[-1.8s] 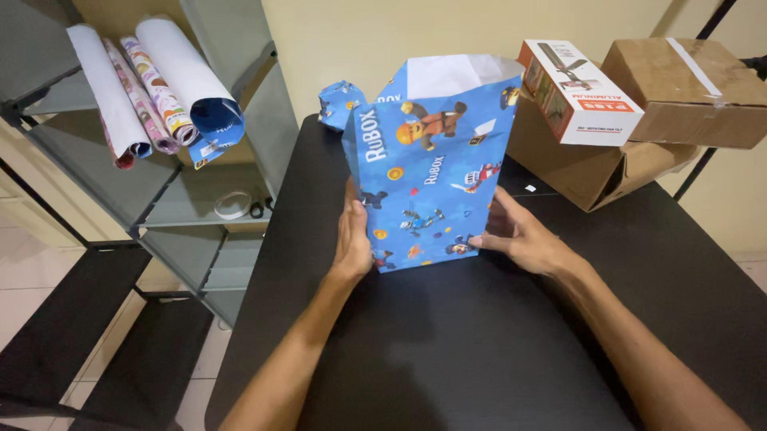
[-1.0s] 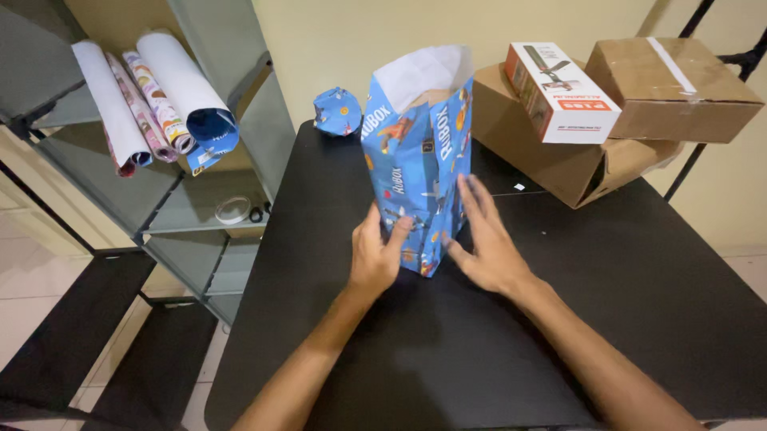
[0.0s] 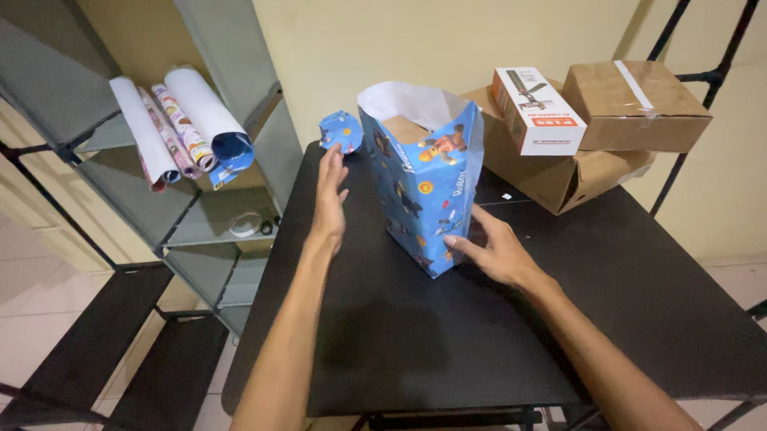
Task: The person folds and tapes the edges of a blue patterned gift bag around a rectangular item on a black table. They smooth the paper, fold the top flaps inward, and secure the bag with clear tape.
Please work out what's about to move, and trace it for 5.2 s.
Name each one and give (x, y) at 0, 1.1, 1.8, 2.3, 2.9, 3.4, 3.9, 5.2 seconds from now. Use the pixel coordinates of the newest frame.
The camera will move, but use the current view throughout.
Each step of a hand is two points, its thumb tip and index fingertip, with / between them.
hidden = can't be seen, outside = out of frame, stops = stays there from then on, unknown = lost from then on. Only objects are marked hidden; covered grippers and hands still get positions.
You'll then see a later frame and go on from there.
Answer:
box in blue patterned wrapping paper: (424, 180) (414, 197) (415, 205) (410, 208) (412, 212) (411, 215) (408, 214) (404, 211)
left hand: (332, 159)/(337, 144) (380, 215)/(357, 185) (378, 235)/(354, 197) (375, 238)/(345, 195) (369, 222)/(340, 176) (356, 210)/(346, 190) (363, 207)/(348, 188) (351, 194)/(349, 190)
right hand: (450, 241)/(452, 206) (442, 232)/(458, 173) (453, 247)/(444, 191) (451, 246)/(439, 190) (447, 242)/(453, 154) (444, 233)/(452, 173) (445, 206)/(459, 160) (453, 180)/(452, 189)

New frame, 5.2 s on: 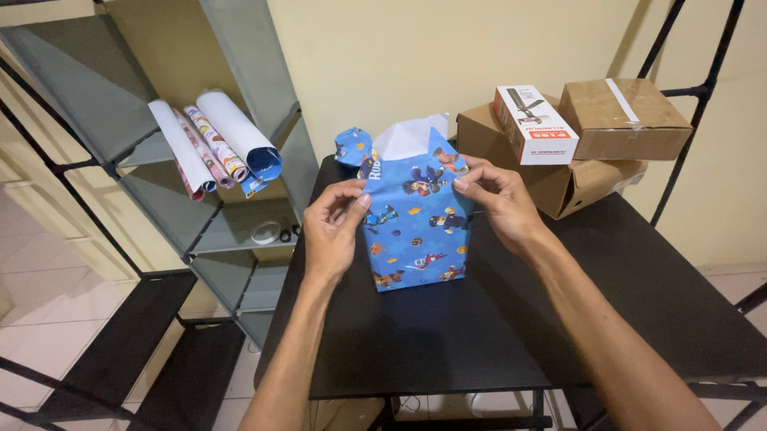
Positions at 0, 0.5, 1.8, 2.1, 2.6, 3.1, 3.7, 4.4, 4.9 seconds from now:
left hand: (367, 199)/(365, 195) (366, 199)/(366, 197) (383, 205)/(364, 187) (374, 200)/(363, 197) (373, 199)/(364, 195) (379, 199)/(367, 194) (378, 213)/(366, 195) (389, 204)/(371, 197) (388, 195)/(375, 193)
right hand: (458, 185)/(458, 193) (455, 182)/(455, 189) (451, 185)/(452, 194) (454, 185)/(452, 193) (442, 197)/(448, 183) (444, 189)/(444, 182) stops

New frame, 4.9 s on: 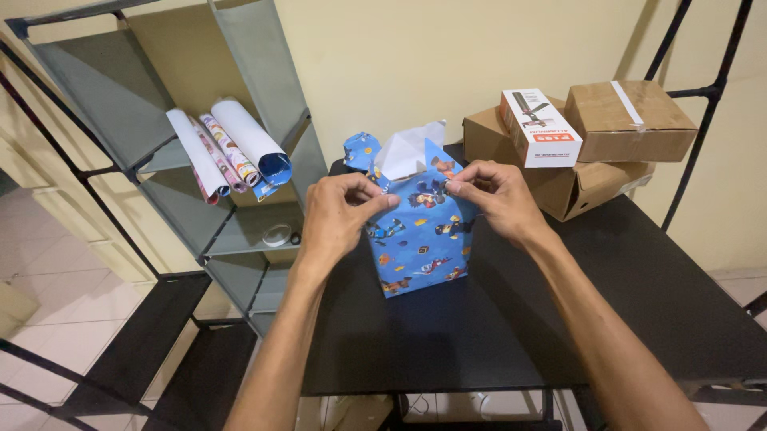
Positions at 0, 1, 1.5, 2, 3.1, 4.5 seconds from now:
left hand: (394, 198)/(381, 197) (402, 189)/(389, 185) (398, 181)/(388, 185) (395, 201)/(385, 197) (402, 170)/(394, 172) (391, 197)/(384, 193)

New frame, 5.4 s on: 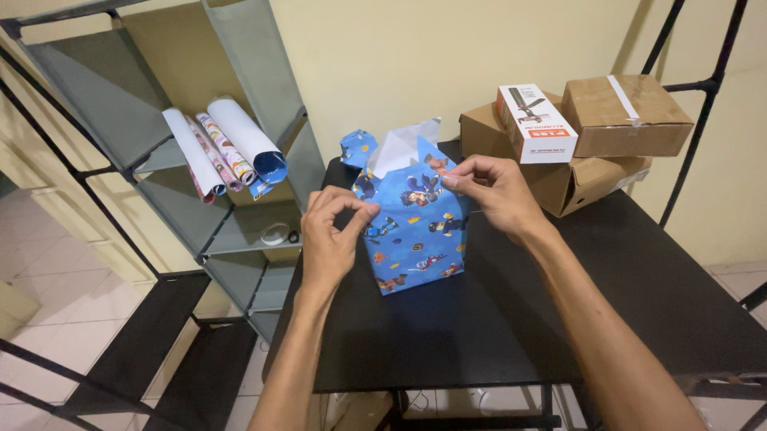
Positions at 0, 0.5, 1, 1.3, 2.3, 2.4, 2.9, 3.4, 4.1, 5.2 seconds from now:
left hand: (375, 210)/(369, 209) (366, 219)/(365, 211) (377, 218)/(364, 212) (377, 210)/(365, 216) (383, 193)/(375, 193) (382, 190)/(376, 190) (383, 181)/(375, 188) (388, 179)/(381, 185) (388, 177)/(382, 183) (374, 213)/(363, 206)

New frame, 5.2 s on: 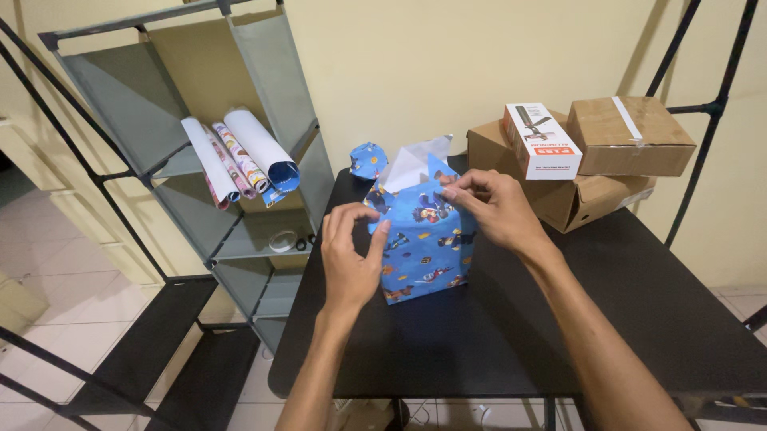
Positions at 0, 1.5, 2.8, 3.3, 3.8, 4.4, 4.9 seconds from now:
left hand: (385, 223)/(375, 216) (377, 215)/(377, 216) (384, 208)/(377, 210) (409, 211)/(374, 221) (395, 208)/(375, 221) stops
right hand: (448, 192)/(450, 195) (453, 197)/(450, 197) (450, 193)/(456, 198) (448, 196)/(452, 201) (440, 202)/(458, 203) (443, 206)/(460, 207) (445, 209)/(458, 212)

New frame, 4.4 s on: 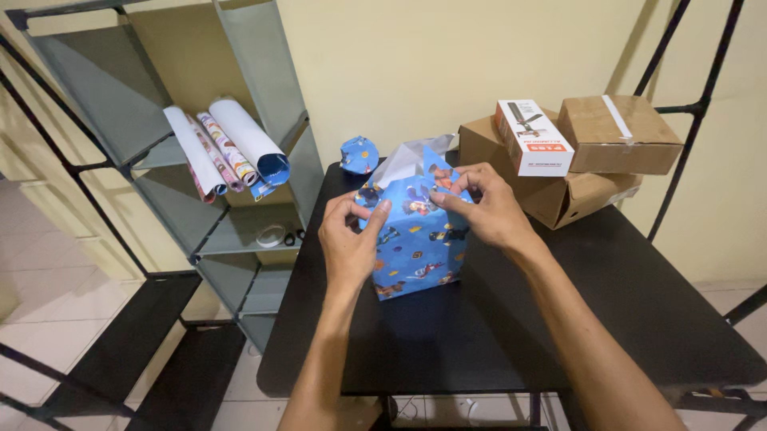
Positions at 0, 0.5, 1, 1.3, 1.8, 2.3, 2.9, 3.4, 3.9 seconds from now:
left hand: (386, 204)/(372, 218) (387, 205)/(371, 221) (371, 205)/(356, 207) (368, 206)/(363, 212) (365, 213)/(345, 209) (436, 233)/(369, 195) (423, 231)/(401, 193) (435, 230)/(419, 201) (431, 217)/(412, 196)
right hand: (438, 201)/(454, 202) (440, 205)/(453, 208) (442, 204)/(462, 203) (441, 207)/(460, 206) (440, 199)/(452, 201) (446, 195)/(444, 167) (495, 171)/(481, 179) (449, 206)/(438, 203) (444, 209)/(434, 204)

